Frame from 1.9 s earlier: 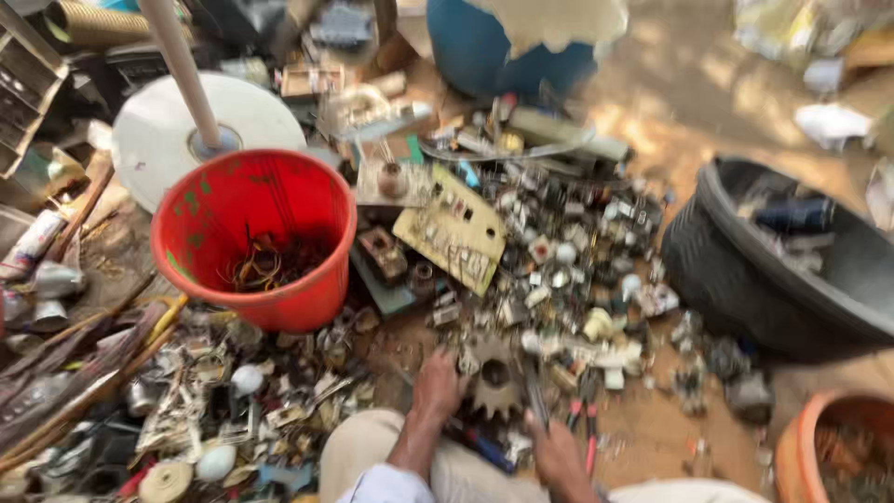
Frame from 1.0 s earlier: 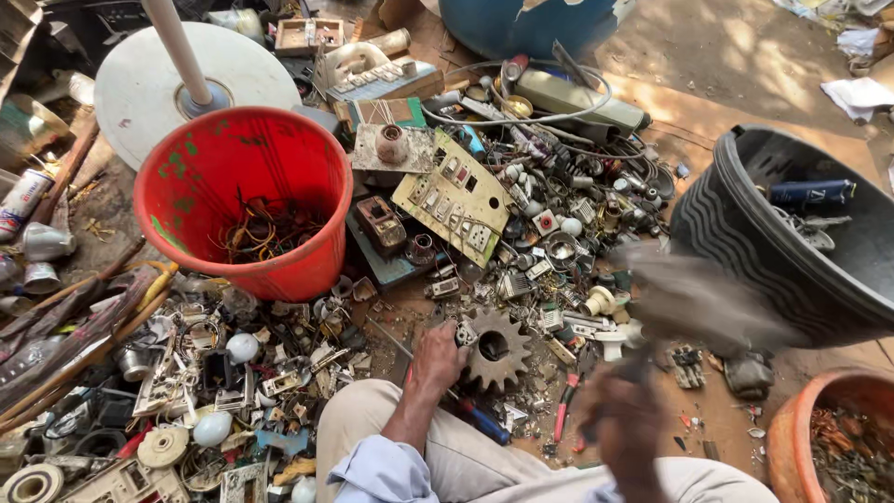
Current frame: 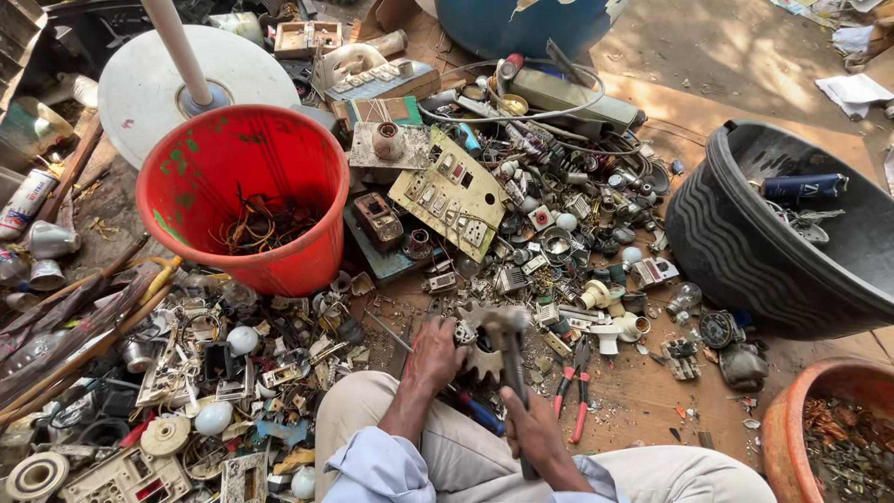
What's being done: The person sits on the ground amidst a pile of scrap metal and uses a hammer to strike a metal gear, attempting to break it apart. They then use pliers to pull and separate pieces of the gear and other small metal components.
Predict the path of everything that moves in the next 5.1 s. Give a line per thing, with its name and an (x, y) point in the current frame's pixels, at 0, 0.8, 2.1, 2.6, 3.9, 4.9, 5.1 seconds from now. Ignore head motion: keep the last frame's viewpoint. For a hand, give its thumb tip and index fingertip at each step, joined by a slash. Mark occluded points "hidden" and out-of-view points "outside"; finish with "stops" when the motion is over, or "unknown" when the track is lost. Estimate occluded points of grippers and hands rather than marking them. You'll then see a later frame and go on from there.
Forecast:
metal hammer: (513, 366) (511, 356) (504, 371) (519, 357) (555, 338) (538, 360) (499, 348)
small metal motor part: (462, 331) (450, 326) (462, 330) (463, 328) (467, 334) (467, 332) (461, 310)
right hand: (505, 392)/(511, 412) (508, 385)/(517, 401) (500, 397)/(506, 413) (514, 384)/(516, 393) (549, 367)/(550, 383) (509, 385)/(515, 373) (508, 392)/(515, 403)

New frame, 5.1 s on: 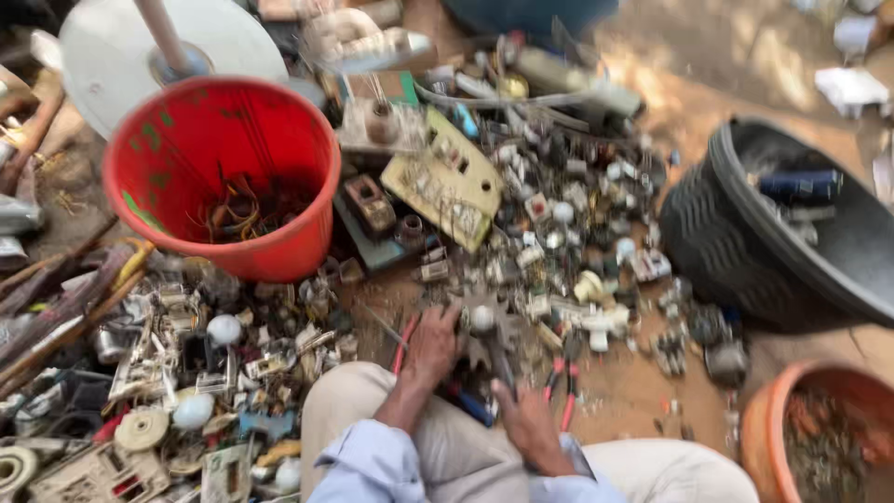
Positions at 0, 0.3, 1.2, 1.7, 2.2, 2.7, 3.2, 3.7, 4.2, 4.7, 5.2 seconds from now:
metal hammer: (497, 358) (540, 377) (557, 348) (543, 386) (532, 370) (499, 377) (520, 396) (509, 402) (504, 403) (503, 403) (514, 403)
small metal motor part: (458, 319) (461, 341) (455, 351) (459, 342) (460, 345) (457, 349) (454, 331) (450, 329) (499, 322) (467, 329) (461, 343)
left hand: (457, 356)/(459, 328) (467, 359)/(449, 325) (449, 364)/(445, 330) (463, 361)/(451, 332) (462, 368)/(450, 340) (458, 362)/(447, 336) (460, 339)/(462, 339) (459, 337)/(448, 314) (512, 346)/(497, 325) (474, 343)/(469, 317) (467, 355)/(459, 330)
right hand: (506, 404)/(513, 414) (526, 403)/(525, 414) (542, 361)/(549, 372) (536, 415)/(536, 426) (521, 387)/(530, 405) (501, 404)/(513, 405) (510, 414)/(515, 433) (490, 424)/(500, 428) (485, 426)/(501, 419) (485, 419)/(493, 421) (505, 398)/(502, 411)

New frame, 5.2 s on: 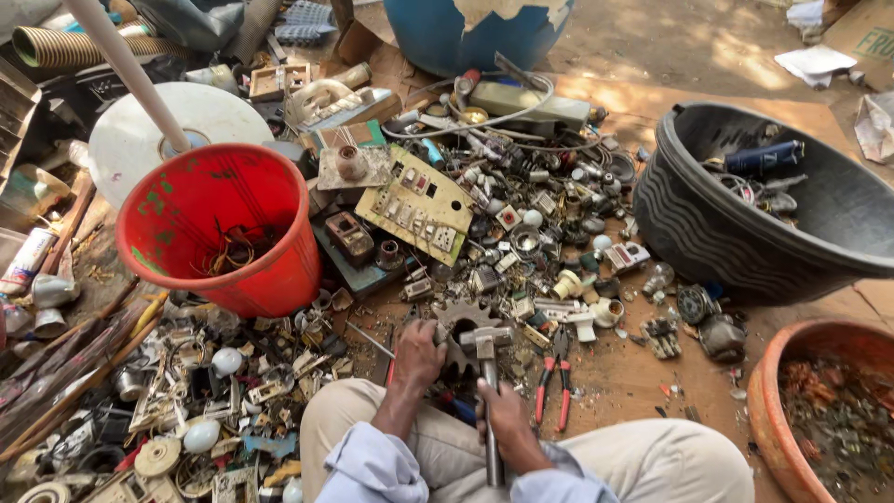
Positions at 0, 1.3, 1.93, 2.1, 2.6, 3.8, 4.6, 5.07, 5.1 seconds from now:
metal hammer: (490, 383) (513, 343) (520, 345) (590, 319) (514, 377) (492, 398) (501, 433) (500, 405) (499, 404)
small metal motor part: (437, 333) (439, 335) (433, 336) (432, 333) (429, 338) (416, 352) (472, 388) (470, 366) (468, 363)
left hand: (444, 344)/(434, 321) (446, 347)/(433, 325) (440, 353)/(432, 333) (439, 354)/(429, 338) (437, 350)/(431, 332) (413, 334)/(421, 350) (455, 352)/(468, 383) (471, 380)/(465, 347) (469, 377)/(462, 345)
right hand: (481, 379)/(481, 392) (508, 365)/(513, 368) (514, 366)/(520, 375) (540, 352)/(541, 343) (505, 393)/(510, 406) (478, 398)/(485, 407) (488, 382)/(486, 372) (489, 369)/(480, 356) (490, 369)/(482, 355)

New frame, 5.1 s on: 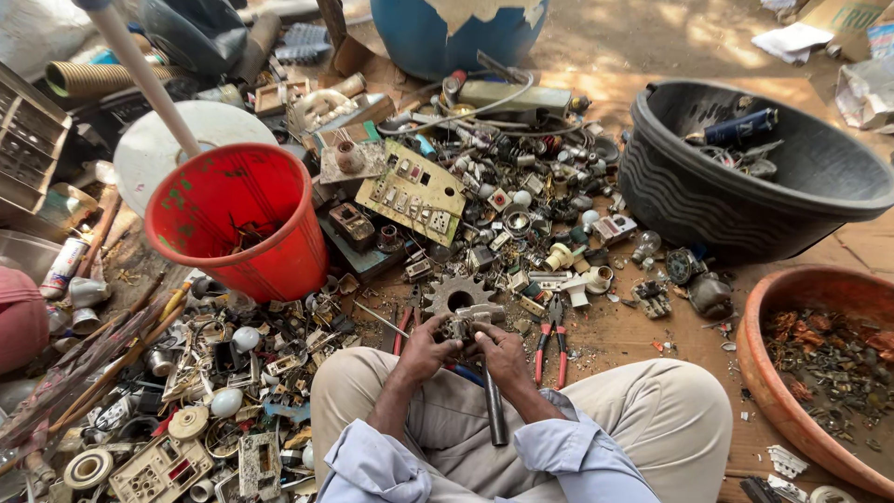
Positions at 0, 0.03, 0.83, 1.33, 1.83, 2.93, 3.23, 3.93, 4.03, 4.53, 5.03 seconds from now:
small metal motor part: (458, 328) (457, 326) (437, 302) (436, 304) (433, 303) (433, 303) (433, 303) (433, 303) (433, 303) (433, 303) (438, 297)
flat metal plate: hidden hidden hidden hidden (376, 306) (354, 292) (414, 290) (455, 323) (457, 323) (428, 290) (439, 291)
left hand: (461, 343)/(455, 315) (459, 340)/(452, 314) (440, 317)/(422, 294) (437, 324)/(426, 296) (392, 311)/(376, 304) (363, 293)/(360, 295) (401, 281)/(400, 282) (456, 329)/(455, 323) (454, 325)/(457, 320) (435, 296)/(437, 293) (447, 298)/(444, 289)
right hand: (478, 333)/(470, 323) (479, 334)/(471, 322) (480, 338)/(479, 328) (473, 367)/(484, 364) (473, 365)/(482, 364) (478, 368)/(485, 371) (479, 371)/(487, 373) (468, 350)/(465, 339) (469, 348)/(466, 338) (469, 344)/(472, 326) (465, 347)/(471, 327)

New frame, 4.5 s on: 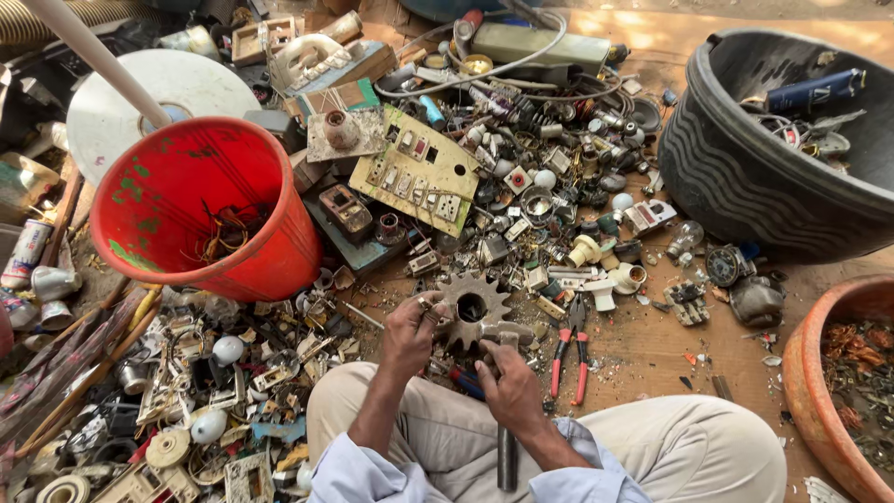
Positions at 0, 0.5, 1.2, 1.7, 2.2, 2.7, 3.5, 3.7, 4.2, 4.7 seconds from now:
metal hammer: (506, 388) (505, 387) (503, 388) (517, 385) (503, 335) (518, 342) (510, 330) (501, 332) (508, 341) (494, 325)
small metal motor part: (440, 313) (443, 307) (452, 305) (457, 310) (454, 320) (454, 319) (424, 294) (425, 294) (443, 297) (447, 296)
flat metal plate: (432, 299) (445, 301) (459, 296) (461, 304) (458, 313) (460, 312) (417, 286) (422, 287) (435, 286) (446, 286)
left hand: (440, 307)/(442, 300) (454, 310)/(450, 297) (464, 307)/(463, 297) (465, 313)/(465, 300) (464, 318)/(467, 309) (460, 323)/(464, 316) (426, 302)/(430, 304) (430, 302)/(432, 306) (453, 310)/(458, 297) (450, 306)/(456, 299)
right hand: (479, 364)/(482, 342) (474, 366)/(481, 342) (490, 361)/(503, 345) (508, 364)/(506, 375) (499, 355)/(516, 314) (510, 363)/(521, 334) (502, 360)/(513, 329) (497, 365)/(507, 333) (500, 371)/(518, 335) (492, 354)/(506, 315)

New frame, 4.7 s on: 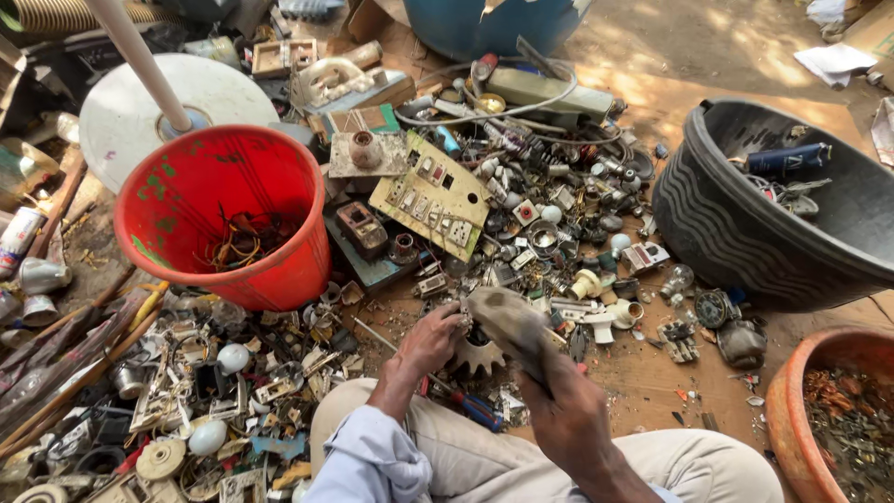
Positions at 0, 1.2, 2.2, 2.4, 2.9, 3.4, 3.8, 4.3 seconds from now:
metal hammer: (525, 349) (616, 380) (605, 349) (499, 350) (524, 405) (508, 423) stops
small metal motor part: (460, 320) (459, 323) (458, 317) (457, 324) (434, 305) (480, 361) (490, 385) (478, 382)
flat metal plate: (460, 310) (458, 316) (457, 308) (450, 305) (431, 298) (446, 351) (469, 383) (463, 375)
left hand: (464, 331)/(468, 324) (462, 332)/(467, 324) (457, 328)/(464, 324) (450, 321)/(471, 306) (442, 306)/(447, 314) (456, 345)/(463, 350) (472, 368)/(479, 388) (442, 355)/(460, 360)
right hand: (522, 378)/(537, 341) (538, 391)/(557, 347) (556, 369)/(563, 351) (497, 362)/(506, 332) (513, 401)/(511, 404) (482, 402)/(512, 352) (477, 401)/(495, 364) (473, 404)/(485, 380)

